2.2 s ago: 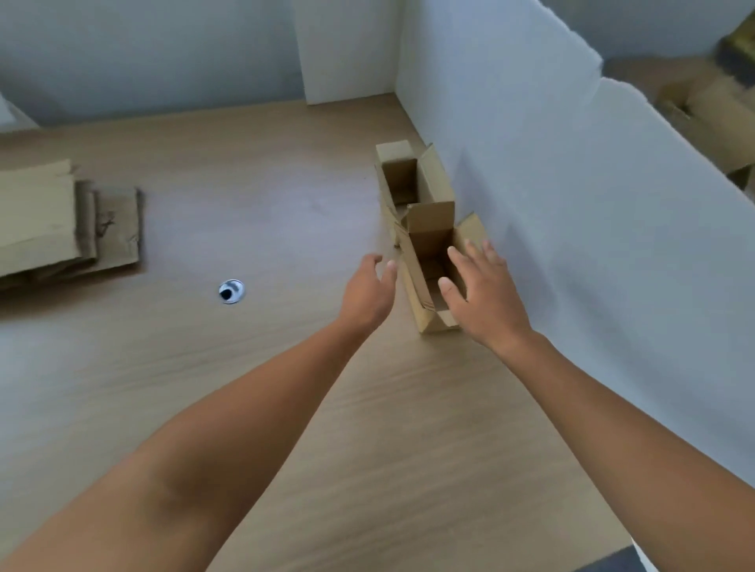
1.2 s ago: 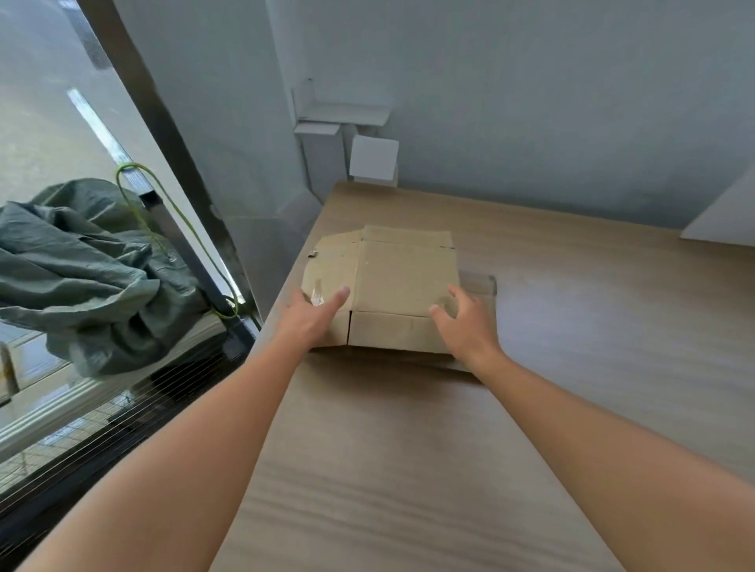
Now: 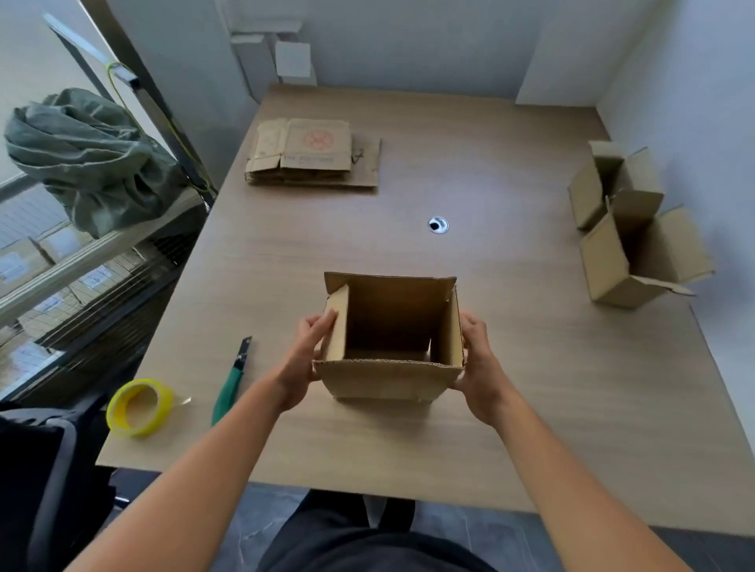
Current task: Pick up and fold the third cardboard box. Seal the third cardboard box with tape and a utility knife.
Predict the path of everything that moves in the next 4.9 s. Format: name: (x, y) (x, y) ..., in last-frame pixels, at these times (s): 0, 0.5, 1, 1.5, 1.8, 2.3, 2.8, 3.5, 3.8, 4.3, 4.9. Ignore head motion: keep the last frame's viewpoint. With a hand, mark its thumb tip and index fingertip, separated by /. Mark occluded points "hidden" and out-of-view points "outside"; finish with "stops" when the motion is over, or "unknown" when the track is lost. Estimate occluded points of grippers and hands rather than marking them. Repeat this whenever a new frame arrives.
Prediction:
brown cardboard box with white labels: (390, 336) (388, 353) (388, 368) (389, 372) (402, 378) (392, 383) (387, 359) (376, 358) stops
yellow tape roll: (140, 407) (140, 407) (140, 407) (140, 407) (140, 407) (140, 407) (140, 407) (156, 394) (220, 340) (339, 329) (339, 327)
left hand: (338, 310)/(339, 320) (349, 338)/(358, 328) (321, 389)/(356, 347) (352, 362)/(322, 329) (371, 370)/(361, 347) (357, 372)/(354, 365) (345, 344)/(331, 330) (158, 418)/(156, 416) (213, 376)/(210, 372) (334, 368)/(333, 356) (347, 360)/(330, 353)
right hand: (452, 317)/(445, 313) (436, 350)/(432, 323) (458, 339)/(429, 332) (438, 368)/(437, 338) (453, 380)/(441, 365) (436, 376)/(451, 348) (361, 371)/(373, 330) (334, 369)/(353, 329) (329, 376)/(351, 330) (351, 364)/(361, 346) (383, 360)/(380, 366)

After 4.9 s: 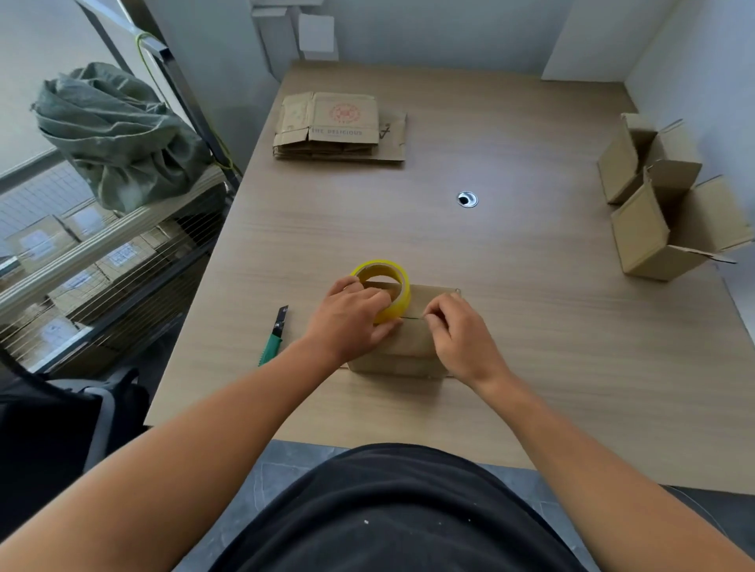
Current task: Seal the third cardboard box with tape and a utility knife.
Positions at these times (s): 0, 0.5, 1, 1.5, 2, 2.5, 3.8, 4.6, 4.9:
brown cardboard box with white labels: (403, 330) (403, 330) (403, 330) (403, 330) (395, 332) (395, 326) (423, 322) (411, 327) (412, 332)
yellow tape roll: (380, 290) (396, 292) (406, 295) (406, 293) (407, 299) (318, 317) (319, 321) (312, 322) (316, 327)
green utility knife: (274, 339) (274, 339) (274, 339) (274, 339) (274, 339) (274, 339) (274, 339) (346, 430) (377, 357)
left hand: (395, 317)/(377, 311) (415, 323)/(399, 309) (426, 320)/(402, 313) (427, 317)/(403, 311) (423, 296)/(420, 275) (362, 301)/(345, 301) (358, 305)/(367, 274) (352, 306)/(362, 276) (357, 311)/(364, 280)
right hand: (432, 316)/(430, 321) (456, 318)/(461, 327) (468, 314)/(474, 324) (466, 290)/(458, 278) (444, 297)/(444, 272) (430, 303)/(441, 268) (267, 390)/(298, 368) (345, 445)/(341, 446) (362, 370)/(367, 373)

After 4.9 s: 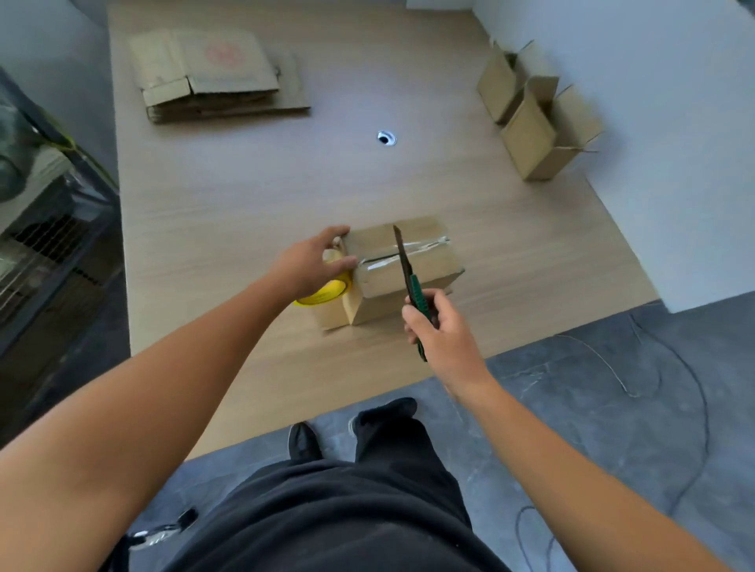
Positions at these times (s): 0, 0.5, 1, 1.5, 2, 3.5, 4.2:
brown cardboard box with white labels: (399, 269) (396, 264) (392, 264) (380, 264) (377, 263) (349, 254) (349, 254)
yellow tape roll: (321, 289) (324, 288) (286, 317) (269, 278) (281, 315) (415, 299) (296, 229)
green utility knife: (413, 290) (368, 268) (366, 298) (382, 266) (381, 278) (452, 239) (484, 148)
left hand: (355, 262)/(345, 230) (325, 269)/(325, 267) (321, 281)/(313, 287) (291, 250)/(298, 255) (294, 282)/(306, 294) (421, 273)/(441, 268) (345, 190)/(334, 194)
right hand: (404, 307)/(406, 308) (367, 279)/(381, 259) (360, 289)/(369, 300) (358, 255)/(368, 286) (362, 299)/(387, 274) (433, 263)/(451, 277) (447, 157)/(446, 171)

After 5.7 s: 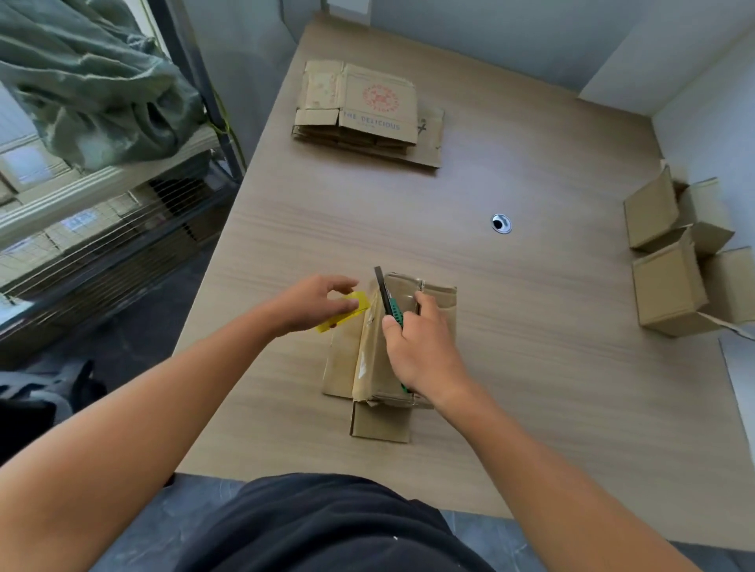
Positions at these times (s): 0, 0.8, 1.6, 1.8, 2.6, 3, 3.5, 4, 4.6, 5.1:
brown cardboard box with white labels: (399, 348) (399, 353) (416, 355) (416, 355) (416, 355) (416, 355) (416, 355) (404, 344) (403, 343) (395, 352)
yellow tape roll: (342, 311) (307, 327) (370, 407) (388, 432) (332, 399) (328, 388) (339, 394) (309, 384) (288, 357) (272, 336)
green utility knife: (393, 314) (405, 310) (476, 352) (497, 370) (543, 395) (492, 385) (422, 375) (369, 381) (365, 403) (366, 426)
left hand: (359, 301)/(362, 284) (342, 293)/(340, 299) (429, 381)/(429, 387) (449, 406)/(454, 412) (412, 408)/(405, 407) (389, 383)/(373, 383) (388, 379)/(376, 382) (329, 370)/(340, 366) (337, 363)/(330, 359) (307, 365)/(309, 368)
right hand: (390, 314)/(400, 325) (390, 295)/(394, 328) (448, 382)/(452, 394) (470, 409)/(478, 413) (512, 404)/(515, 411) (469, 383)/(474, 393) (420, 386)/(426, 394) (366, 395)/(377, 412) (362, 404)/(374, 424) (365, 411)/(369, 427)

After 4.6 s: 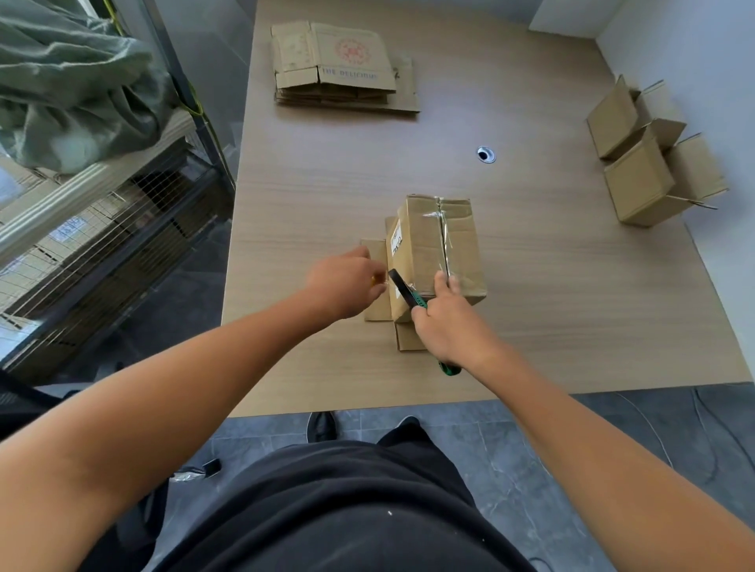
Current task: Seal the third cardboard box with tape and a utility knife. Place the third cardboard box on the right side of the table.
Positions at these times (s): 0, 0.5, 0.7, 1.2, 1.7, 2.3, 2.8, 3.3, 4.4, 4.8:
brown cardboard box with white labels: (434, 259) (433, 263) (438, 263) (443, 255) (443, 255) (443, 255) (449, 260) (445, 250) (454, 242) (452, 234)
yellow tape roll: (339, 289) (318, 276) (306, 292) (230, 332) (242, 344) (238, 352) stops
green utility knife: (419, 309) (430, 318) (427, 323) (377, 334) (322, 321) (331, 322) stops
left hand: (386, 281)/(377, 282) (359, 291)/(362, 292) (361, 293)/(359, 295) (279, 334)/(276, 339) (274, 350)/(279, 340) (295, 332)/(274, 304) (462, 211)/(455, 183) (451, 195)/(444, 183) (453, 250)/(425, 241) (464, 170)/(440, 145)
right hand: (420, 305)/(428, 327) (429, 302)/(431, 320) (424, 315)/(431, 309) (377, 344)/(389, 349) (329, 343)/(339, 324) (333, 328)/(341, 293) (498, 235)/(504, 214) (476, 204)/(467, 184) (494, 242)/(489, 228) (507, 218)/(491, 218)

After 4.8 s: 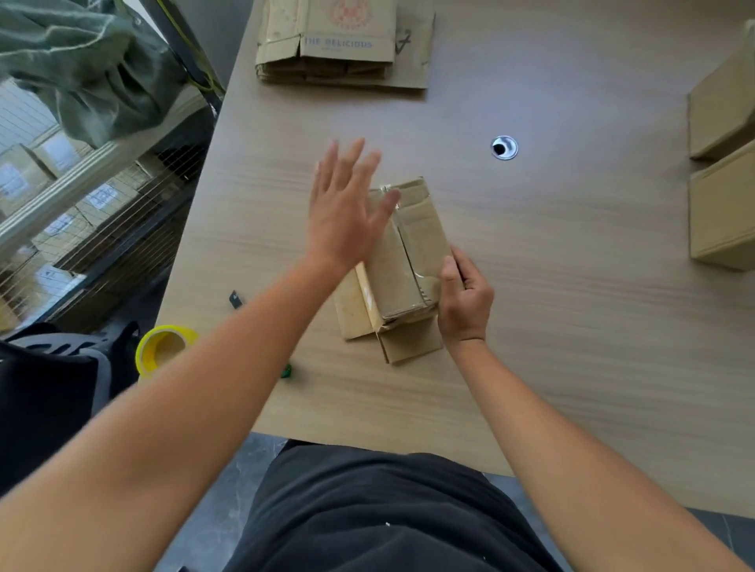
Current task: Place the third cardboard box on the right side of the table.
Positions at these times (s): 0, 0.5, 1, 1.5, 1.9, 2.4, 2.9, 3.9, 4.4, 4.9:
brown cardboard box with white labels: (399, 259) (422, 264) (411, 275) (402, 315) (376, 332) (398, 328) (412, 329) outside outside hidden
left hand: (393, 188)/(372, 150) (395, 204)/(374, 221) (360, 219)/(369, 201) (373, 267)/(358, 266) (355, 271)/(301, 274) (349, 277)/(362, 281) (382, 318)/(373, 306) outside (751, 243)/(726, 201) (373, 68)/(342, 46)
right hand: (449, 256)/(444, 247) (492, 245)/(483, 256) (504, 262)/(467, 262) (482, 332)/(514, 308) (446, 373)/(537, 347) (444, 347)/(507, 300) (466, 342)/(517, 307) outside outside (434, 80)/(451, 46)

